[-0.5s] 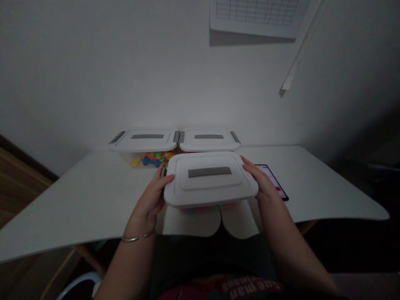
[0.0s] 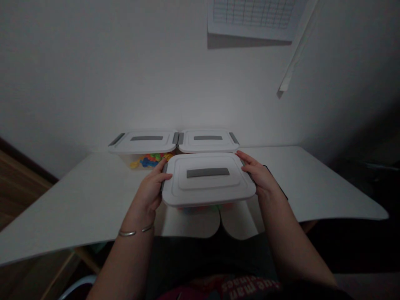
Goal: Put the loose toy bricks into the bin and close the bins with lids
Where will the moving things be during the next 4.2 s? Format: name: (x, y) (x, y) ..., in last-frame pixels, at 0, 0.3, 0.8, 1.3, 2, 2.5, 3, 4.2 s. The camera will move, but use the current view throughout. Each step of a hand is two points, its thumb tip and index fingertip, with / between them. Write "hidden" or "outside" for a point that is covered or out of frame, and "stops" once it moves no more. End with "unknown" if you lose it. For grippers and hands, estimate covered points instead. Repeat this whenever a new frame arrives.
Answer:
clear toy bin with white lid: (209, 180) (209, 180) (208, 180) (208, 180) (215, 178) (223, 177) (241, 176) (263, 139)
left hand: (173, 175)/(168, 158) (172, 176)/(171, 157) (180, 171)/(178, 153) (183, 174)/(180, 154) (175, 169)/(174, 156) (177, 160)/(178, 149) (180, 170)/(181, 153) (184, 172)/(187, 153)
right hand: (240, 169)/(235, 153) (242, 171)/(234, 153) (234, 170)/(230, 150) (223, 170)/(223, 152) (196, 199)/(191, 186) (201, 195)/(198, 195) (235, 194)/(226, 198) (257, 147)/(254, 147)

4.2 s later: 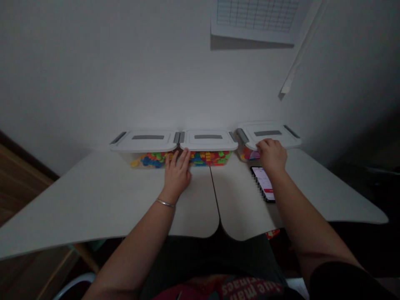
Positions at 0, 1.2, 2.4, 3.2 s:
black smartphone: (266, 183) (266, 183) (267, 183) (258, 183)
left hand: (187, 171)/(191, 151) (184, 170)/(188, 154) (187, 178)/(190, 172) (188, 178)/(191, 172)
right hand: (260, 147)/(257, 147) (241, 179)/(241, 169) (264, 194)/(272, 191) (255, 196)/(262, 192)

